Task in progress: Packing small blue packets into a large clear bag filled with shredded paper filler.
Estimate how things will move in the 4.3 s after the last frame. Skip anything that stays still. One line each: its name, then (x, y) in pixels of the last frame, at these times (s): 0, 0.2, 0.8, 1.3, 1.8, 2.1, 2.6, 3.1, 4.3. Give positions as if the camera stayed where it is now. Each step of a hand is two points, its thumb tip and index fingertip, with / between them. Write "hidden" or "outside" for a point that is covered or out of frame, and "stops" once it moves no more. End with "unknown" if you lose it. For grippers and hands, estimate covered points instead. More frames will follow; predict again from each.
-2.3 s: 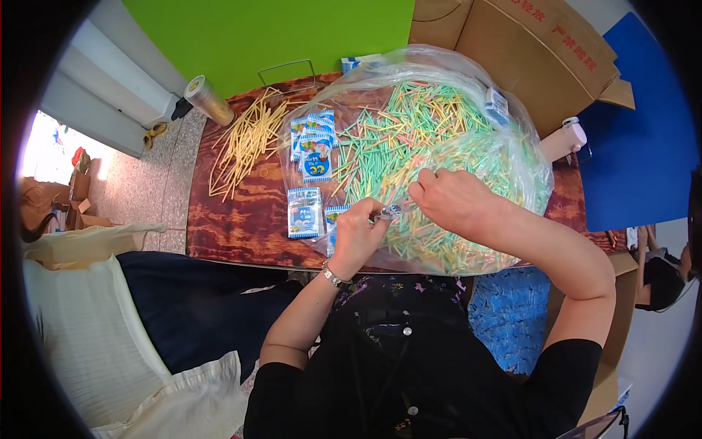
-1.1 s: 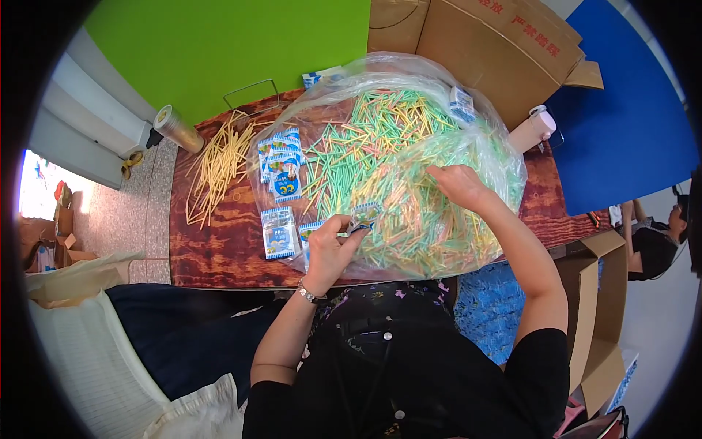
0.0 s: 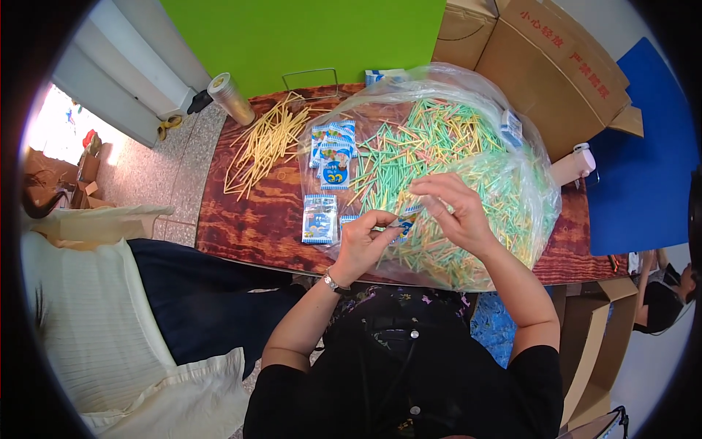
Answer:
blue candy packet: (405, 222) (401, 219) (384, 204) (335, 163) (335, 153) stops
blue candy packet: hidden hidden hidden (358, 239) (355, 227) (376, 212) (387, 210) (388, 213) (386, 217)
left hand: (397, 232)/(394, 219) (391, 227)/(390, 217) (375, 210)/(371, 200) (328, 159)/(321, 168) (338, 189)/(334, 179) (368, 217)/(366, 218) (384, 221)/(369, 220) (383, 223)/(369, 223) (385, 229)/(371, 228)
right hand: (421, 206)/(413, 195) (420, 201)/(410, 191) (401, 195)/(389, 164) (360, 219)/(344, 192) (369, 211)/(358, 201) (380, 205)/(379, 194) (443, 138)/(442, 130) (444, 157)/(450, 150) (466, 139)/(463, 145)

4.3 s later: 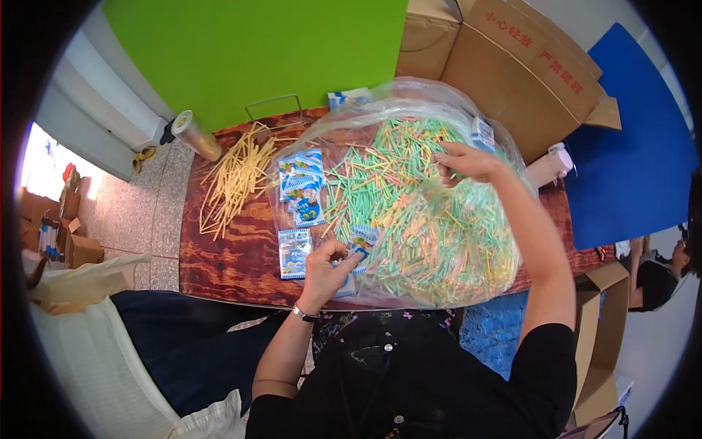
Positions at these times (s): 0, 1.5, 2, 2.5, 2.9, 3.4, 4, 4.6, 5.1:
blue candy packet: (361, 245) (367, 249) (372, 245) (381, 242) (366, 239) (373, 248) (331, 226) (306, 195) (306, 205)
blue candy packet: hidden hidden hidden hidden hidden hidden (332, 273) (337, 264) (344, 244)
bunch of candy straws: hidden (470, 201) (443, 224) (396, 237) (371, 234) (377, 245) (333, 222) hidden hidden
left hand: (361, 257)/(347, 258) (364, 261)/(352, 260) (363, 255)/(355, 254) (364, 250)/(365, 245) (369, 248)/(360, 238) (369, 256)/(364, 244) (328, 230)/(325, 225) (299, 199)/(294, 199) (338, 249)/(336, 246)
right hand: (437, 155)/(435, 161) (477, 206)/(478, 204) (440, 236)/(446, 249) (409, 250)/(416, 231) (453, 205)/(454, 198) (406, 237)/(405, 219) (347, 227)/(343, 216) (337, 250)/(322, 229) (342, 236)/(342, 227)

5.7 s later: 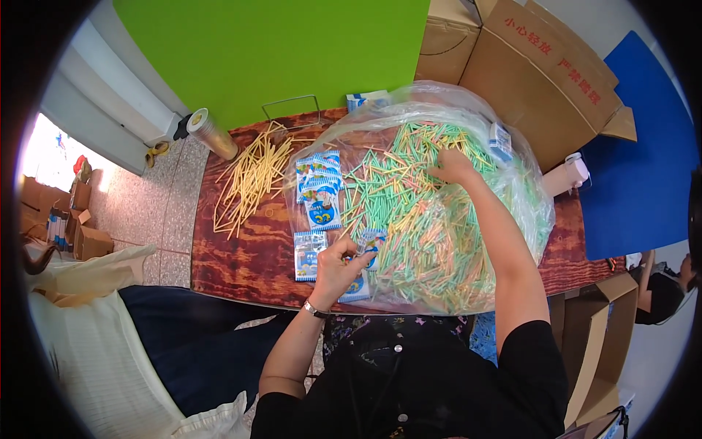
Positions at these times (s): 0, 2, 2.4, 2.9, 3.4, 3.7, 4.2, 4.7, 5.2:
blue candy packet: (372, 248) hidden (374, 264) (386, 265) (388, 264) (396, 267) stops
bunch of candy straws: hidden hidden hidden hidden hidden hidden (470, 244) (422, 258) (401, 251)
right hand: (427, 165)/(437, 156) (475, 213)/(479, 213) (495, 203)/(501, 205) (493, 231)/(496, 232) (487, 221)/(486, 222) (477, 233)/(482, 221) (463, 245)/(461, 254) (434, 270)/(440, 255) (423, 256)/(419, 238)

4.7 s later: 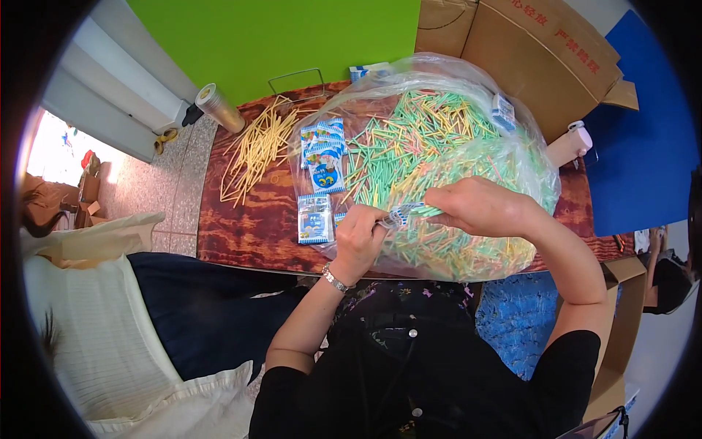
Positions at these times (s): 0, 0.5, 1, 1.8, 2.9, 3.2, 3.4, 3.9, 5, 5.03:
blue candy packet: (397, 217) (396, 216) (370, 202) (324, 169) stops
blue candy packet: hidden hidden hidden (355, 239) (362, 206) (363, 218) (364, 219) (375, 219) (386, 223) (386, 224)
bunch of candy straws: (423, 210) (402, 205) hidden hidden hidden hidden hidden hidden hidden hidden
left hand: (383, 220)/(381, 216) (392, 221)/(387, 208) (381, 211)/(368, 191) (332, 183)/(330, 175) (362, 211)/(351, 218) (362, 221)/(357, 218) (362, 221)/(358, 219) (378, 221)/(368, 221) (381, 231)/(378, 226) (381, 231)/(377, 226)
right hand: (436, 222)/(441, 207) (425, 209)/(420, 192) (385, 202)/(346, 158) (359, 220)/(352, 196) (407, 141)/(400, 136) (453, 103)/(438, 94) (444, 105)/(431, 97) (452, 118)/(452, 113) (477, 179)/(478, 182) (480, 178)/(481, 181)

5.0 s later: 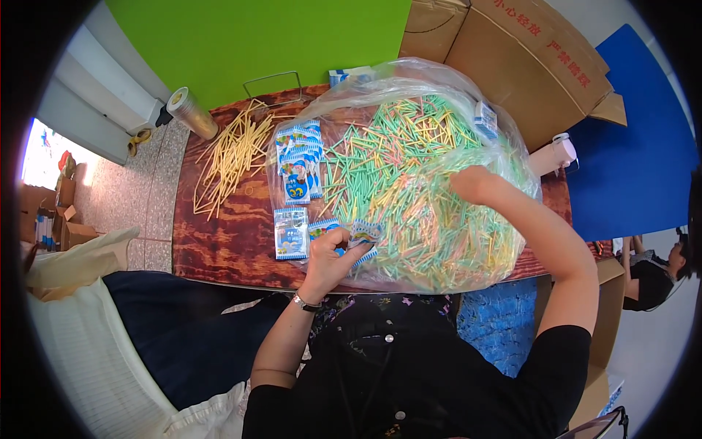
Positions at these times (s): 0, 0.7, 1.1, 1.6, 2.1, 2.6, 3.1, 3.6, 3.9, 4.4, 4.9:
blue candy packet: (365, 237) (364, 232) (373, 223) (374, 221) (370, 208) (326, 205) (341, 215) (356, 225) (366, 227) (368, 220) (357, 219)
bunch of candy straws: hidden (436, 196) (392, 221) (376, 216) hidden hidden hidden hidden hidden hidden hidden
left hand: (361, 247)/(357, 242) (362, 241)/(354, 240) (366, 234)/(355, 229) (357, 234)/(360, 222) (371, 223)/(357, 214) (339, 222)/(323, 208) (355, 233)/(340, 210) (368, 238)/(354, 226) (376, 242)/(363, 227) (358, 236)/(349, 228) (352, 231)/(344, 228)
right hand: (460, 189)/(461, 191) (437, 206)/(422, 185) (406, 236)/(376, 195) (398, 229)/(371, 193) (394, 218)/(359, 178) (462, 185)/(458, 174) (470, 176)/(469, 167) (460, 182)/(451, 157) (390, 220)/(381, 201) (393, 186)/(380, 170) (373, 211)/(353, 201)

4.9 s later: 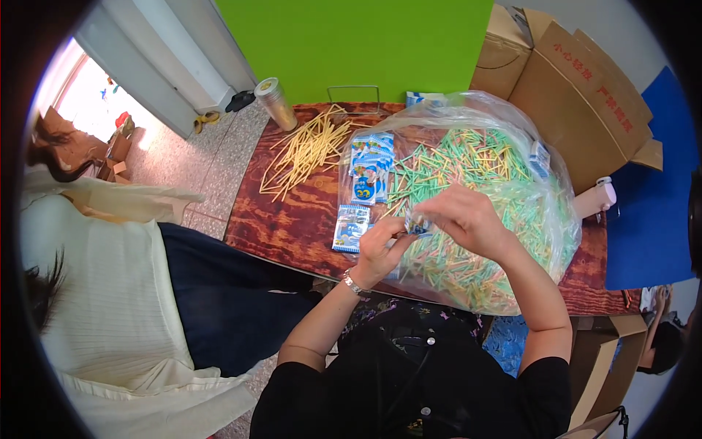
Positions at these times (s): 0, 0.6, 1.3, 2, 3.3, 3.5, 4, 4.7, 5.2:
blue candy packet: (417, 224) (365, 180) (371, 181) hidden hidden hidden hidden hidden hidden
stack of blue packets: (372, 160) (372, 160) (373, 164) (366, 175) (362, 184) (364, 190) (363, 186) (364, 189) (361, 179)
blue candy packet: hidden hidden hidden (380, 146) (380, 146) (378, 157) (379, 160) (370, 164) hidden
left hand: (410, 233)/(405, 228) (354, 191)/(344, 181) (370, 195)/(352, 169) (372, 197)/(349, 162) (368, 198)/(338, 161) (367, 203)/(355, 176) (367, 200)/(355, 174) (364, 202)/(356, 178) (370, 199)/(357, 166)
right hand: (435, 214)/(421, 200) (378, 172)/(371, 159) (393, 153)/(396, 138) (366, 160)/(363, 158) (370, 168)/(366, 164) (376, 152)/(378, 147) (387, 152)/(391, 143) (381, 155)/(381, 150) (375, 160)/(365, 156)

